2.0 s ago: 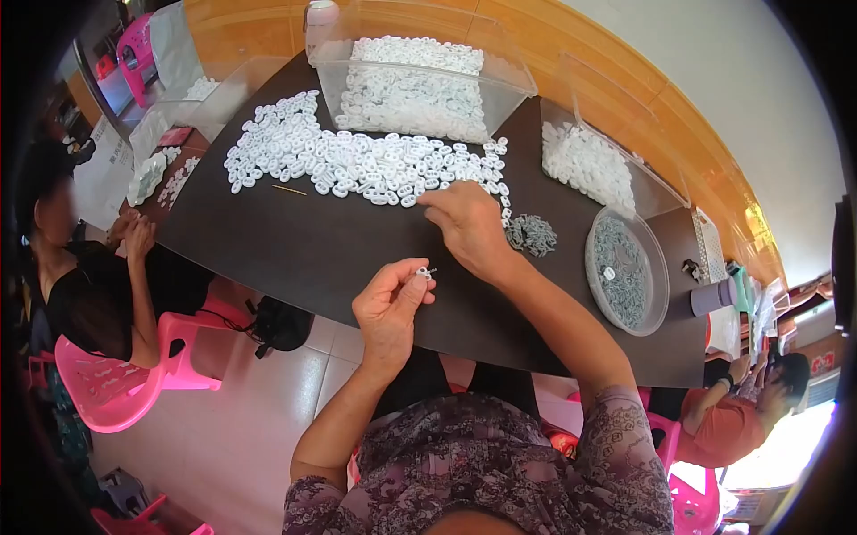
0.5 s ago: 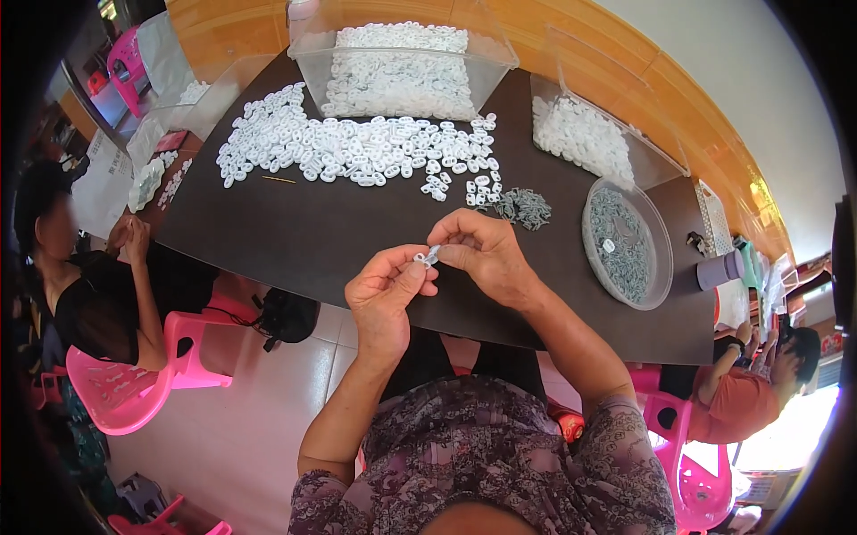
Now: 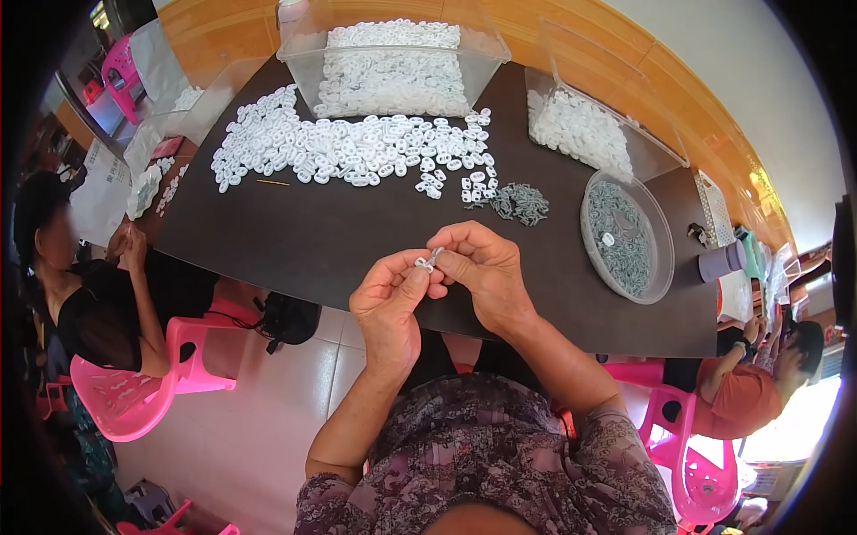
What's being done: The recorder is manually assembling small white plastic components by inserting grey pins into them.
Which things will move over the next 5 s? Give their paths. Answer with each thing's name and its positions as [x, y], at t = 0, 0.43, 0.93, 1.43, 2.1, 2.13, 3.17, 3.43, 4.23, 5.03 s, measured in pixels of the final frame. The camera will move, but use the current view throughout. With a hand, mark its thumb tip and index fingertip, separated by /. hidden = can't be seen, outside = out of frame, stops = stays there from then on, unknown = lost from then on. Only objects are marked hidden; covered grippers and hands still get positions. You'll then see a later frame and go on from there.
small white plastic insert: [423, 263] [422, 269] [428, 273] [425, 274] [424, 274] [424, 274] [434, 273] [433, 274] [432, 280] [429, 294]
white oval plastic shell: [437, 253] [447, 253] [443, 258] [438, 258] [434, 261] [434, 261] [432, 264] [430, 265] [431, 270] [429, 285]
left hand: [420, 267]/[423, 253] [421, 273]/[419, 252] [428, 281]/[428, 259] [427, 276]/[426, 259] [427, 278]/[425, 255] [427, 278]/[425, 254] [420, 272]/[421, 250] [417, 272]/[420, 255] [421, 278]/[421, 252] [419, 294]/[418, 270]
right hand: [439, 255]/[433, 242] [454, 250]/[447, 242] [450, 253]/[442, 247] [447, 255]/[439, 248] [447, 258]/[439, 253] [447, 258]/[439, 253] [440, 281]/[434, 251] [440, 279]/[436, 251] [435, 287]/[439, 253] [428, 297]/[436, 270]

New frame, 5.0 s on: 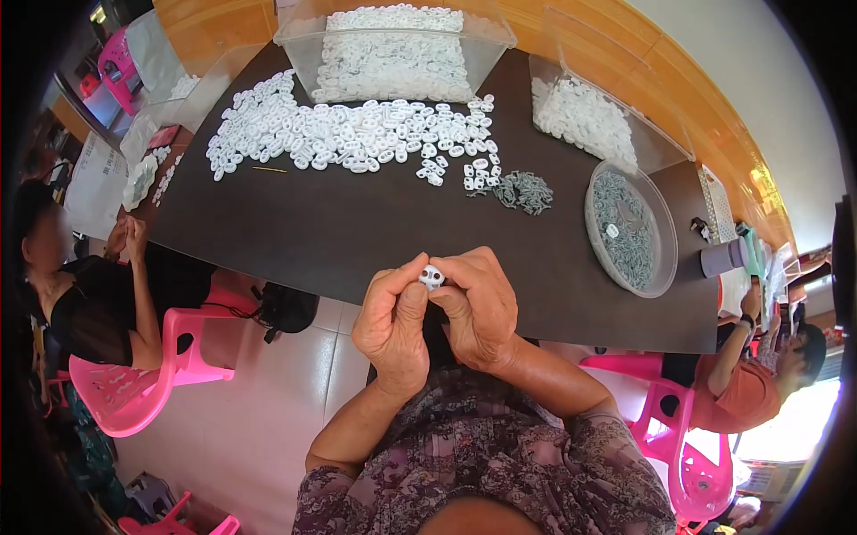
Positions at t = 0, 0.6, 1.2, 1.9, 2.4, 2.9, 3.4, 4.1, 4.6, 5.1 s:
white oval plastic shell: [431, 276] [424, 283] [431, 289] [440, 295] [541, 253] hidden hidden [663, 190] hidden hidden
white oval two-hole toggle: [612, 230] [612, 230] [612, 230] [612, 230] [612, 230] [612, 230] [632, 210] [660, 178] hidden hidden
left hand: [421, 285]/[420, 260] [415, 294]/[415, 271] [418, 300]/[419, 273] [421, 301]/[426, 279] [443, 270]/[443, 244] [432, 249]/[434, 235] [433, 254]/[434, 240] [430, 257]/[430, 243] [437, 259]/[436, 242] [439, 258]/[438, 242]
right hand: [430, 288]/[439, 260] [421, 298]/[434, 268] [420, 302]/[435, 273] [430, 300]/[442, 280] [546, 258]/[555, 246] [632, 219]/[631, 217] [611, 236]/[608, 228] [669, 180]/[666, 177] [619, 112]/[618, 103] [486, 198]/[489, 195]

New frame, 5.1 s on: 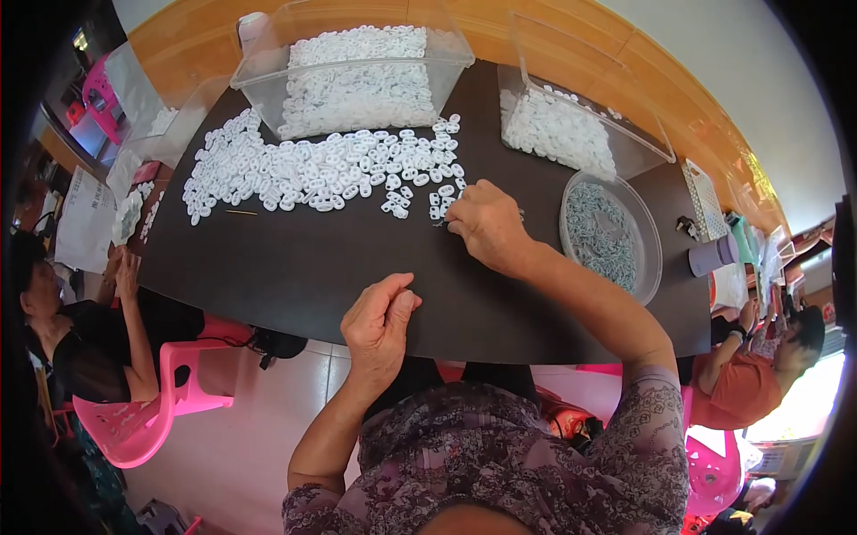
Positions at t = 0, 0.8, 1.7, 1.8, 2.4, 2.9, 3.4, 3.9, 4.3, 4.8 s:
small white plastic insert: hidden hidden hidden hidden hidden hidden [400, 210] [400, 230] [415, 260] [419, 268]
left hand: [407, 292]/[405, 276] [410, 288]/[408, 273] [426, 255]/[430, 267] [427, 251]/[431, 265] [449, 237]/[447, 230] [382, 210]/[383, 200] [379, 205]/[375, 204] [389, 230]/[389, 235] [407, 258]/[409, 265] [406, 265]/[414, 269]
right hand: [455, 224]/[457, 221] [448, 239]/[451, 234] [440, 262]/[437, 260] [443, 254]/[440, 251] [477, 219]/[480, 212] [469, 229]/[468, 218] [466, 217]/[463, 214] [453, 233]/[451, 228] [427, 257]/[426, 262] [428, 268]/[426, 268]

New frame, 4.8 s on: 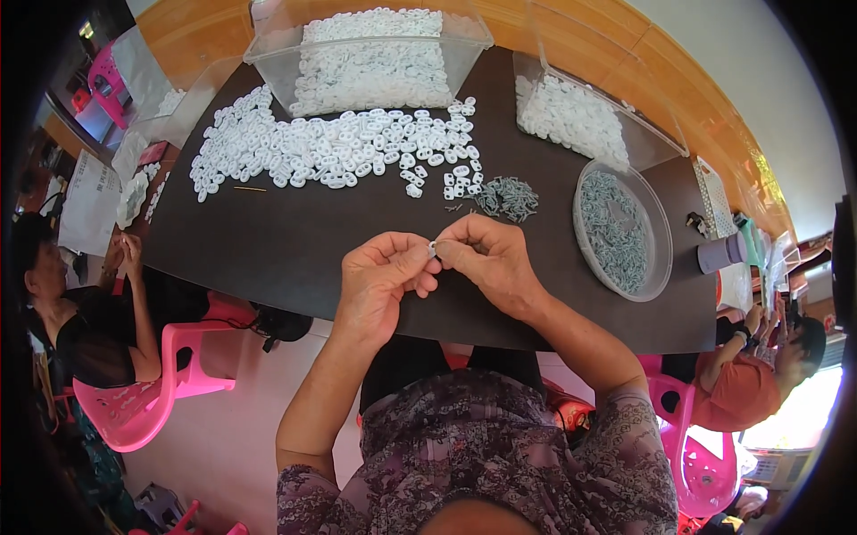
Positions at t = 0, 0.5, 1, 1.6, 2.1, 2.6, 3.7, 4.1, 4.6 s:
left hand: [420, 245]/[427, 249] [425, 261]/[428, 260] [413, 260]/[414, 258] [416, 268]/[418, 263] [418, 268]/[419, 263] [442, 222]/[447, 226] [452, 208]/[451, 222] [450, 218]/[445, 220] [443, 207]/[447, 198]
right hand: [442, 249]/[440, 249] [441, 273]/[438, 275] [470, 206]/[471, 199] [462, 190]/[465, 192] [473, 192]/[469, 179] [459, 203]/[460, 188] [466, 208]/[462, 194] [466, 206]/[464, 194] [473, 192]/[477, 182]

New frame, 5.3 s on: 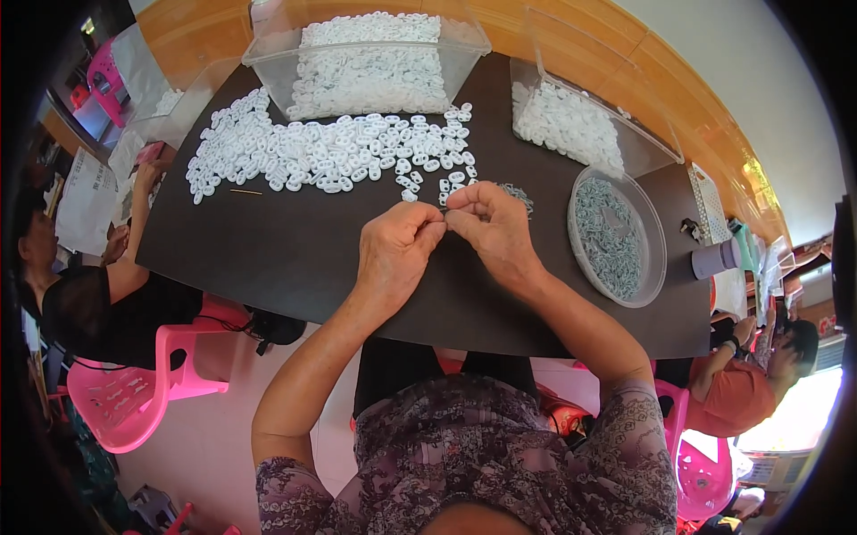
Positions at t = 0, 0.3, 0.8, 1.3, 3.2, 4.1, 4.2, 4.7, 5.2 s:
small white plastic insert: hidden hidden hidden [403, 276] [398, 282] [387, 275] [386, 274] stops
small grey pin: [445, 214] [430, 241] [421, 258] [411, 276] [407, 278] [397, 270] [394, 269] [383, 269] [388, 266]
left hand: [441, 230]/[436, 224] [423, 239]/[424, 244] [417, 261]/[420, 264] [406, 279]/[401, 257] [397, 282]/[400, 278] [384, 276]/[388, 268] [382, 276]/[386, 268] [370, 272]/[372, 268] [376, 271]/[378, 267]
right hand: [452, 217]/[453, 204] [439, 246]/[438, 237] [437, 263]/[433, 256] [419, 278]/[420, 271] [416, 282]/[413, 279] [467, 171]/[462, 164] [475, 164]/[470, 159] [461, 178]/[457, 173] [464, 195]/[463, 183]

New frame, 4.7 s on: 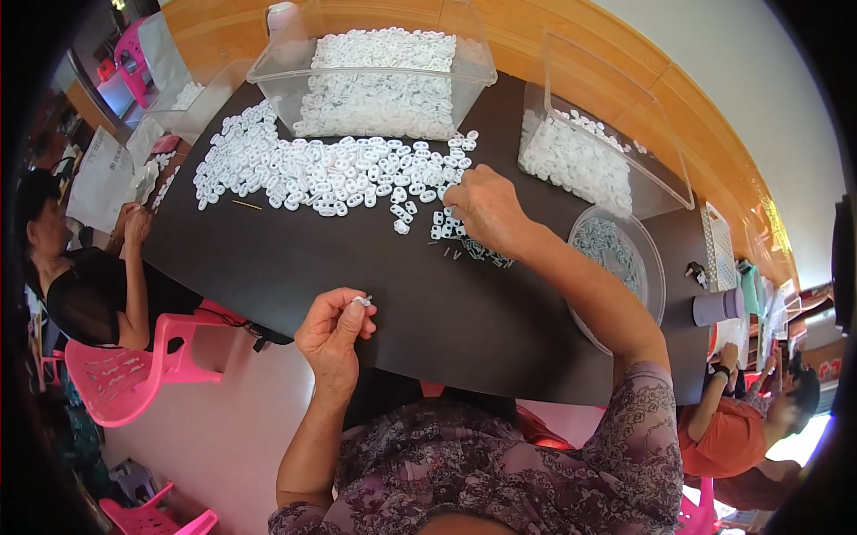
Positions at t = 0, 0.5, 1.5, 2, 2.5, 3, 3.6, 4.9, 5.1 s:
small white plastic insert: [362, 302] [365, 301] [380, 316] [384, 319] [398, 329] [404, 329] [408, 320] [398, 317] [397, 315]
small grey pin: [368, 297] [373, 295] [386, 310] [390, 313] [405, 321] [410, 323] hidden hidden hidden
left hand: [355, 299]/[359, 295] [360, 299]/[364, 295] [377, 315]/[382, 311] [376, 319]/[384, 314] [397, 335]/[398, 315] [405, 333]/[406, 316] [409, 324]/[406, 300] [400, 321]/[393, 291] [399, 318]/[395, 290]
right hand: [459, 209]/[456, 204] [457, 230]/[457, 218] [404, 304]/[413, 293] [418, 318]/[413, 303] [428, 312]/[421, 301] [422, 313]/[420, 300] [428, 309]/[422, 296] [418, 310]/[410, 304] [415, 312]/[407, 303]

